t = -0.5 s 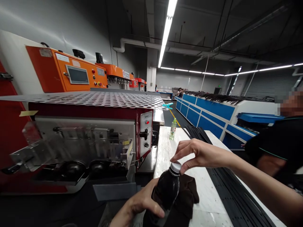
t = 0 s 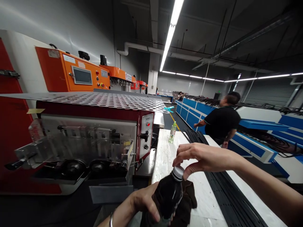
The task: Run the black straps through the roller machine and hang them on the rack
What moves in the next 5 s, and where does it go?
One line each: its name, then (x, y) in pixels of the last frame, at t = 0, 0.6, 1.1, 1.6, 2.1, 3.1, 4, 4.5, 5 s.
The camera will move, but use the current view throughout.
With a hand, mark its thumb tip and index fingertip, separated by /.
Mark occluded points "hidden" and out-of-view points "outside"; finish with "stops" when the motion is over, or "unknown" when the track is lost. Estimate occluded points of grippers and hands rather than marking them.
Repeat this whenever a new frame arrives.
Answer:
black plastic bottle: (167, 198) (170, 162) (169, 144) (171, 149) stops
white bottle cap: (178, 172) (180, 146) (172, 133) stops
dark brown cloth: (187, 203) (187, 203) (187, 203) (175, 209) (179, 202) (182, 205) (182, 206) stops
left hand: outside/(174, 212) (173, 166)/(168, 159) (174, 149)/(168, 143) (168, 175)/(165, 166) (178, 183)/(180, 186) (186, 200)/(182, 206) (185, 205)/(182, 211) (187, 204)/(185, 205) (185, 200)/(184, 202)
right hand: (185, 182)/(173, 172) (183, 148)/(180, 144) (200, 175)/(185, 172) (179, 191)/(178, 188) (198, 193)/(198, 197) (179, 209)/(183, 209) (179, 212)/(186, 219) (182, 206)/(190, 215) (185, 203)/(190, 210)

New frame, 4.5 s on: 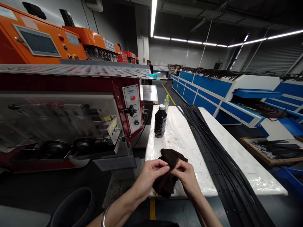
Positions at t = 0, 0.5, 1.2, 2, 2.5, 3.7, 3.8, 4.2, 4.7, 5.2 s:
left hand: (172, 167)/(171, 168) (170, 165)/(170, 166) (168, 165)/(169, 167) (169, 168)/(170, 169) (171, 167)/(171, 165) (166, 162)/(167, 165) (163, 157)/(165, 160) (165, 161)/(166, 161) (168, 164)/(170, 162) (169, 166)/(169, 169)
right hand: (168, 169)/(176, 174) (171, 166)/(175, 171) (170, 170)/(174, 174) (173, 165)/(172, 170) (170, 169)/(170, 168) (171, 165)/(168, 164) (174, 162)/(170, 162) (172, 164)/(168, 163) (170, 168)/(172, 170) (166, 172)/(170, 177)

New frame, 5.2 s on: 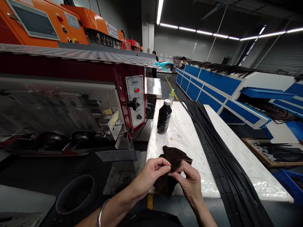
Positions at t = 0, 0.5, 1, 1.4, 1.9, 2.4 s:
left hand: (174, 167)/(173, 169) (173, 166)/(171, 164) (174, 166)/(171, 167) (173, 167)/(175, 168) (172, 174)/(176, 178) (173, 175)/(173, 177)
right hand: (169, 172)/(173, 178) (171, 166)/(175, 172) (169, 169)/(177, 174) (172, 168)/(175, 172) (172, 174)/(177, 178) (173, 174)/(177, 180)

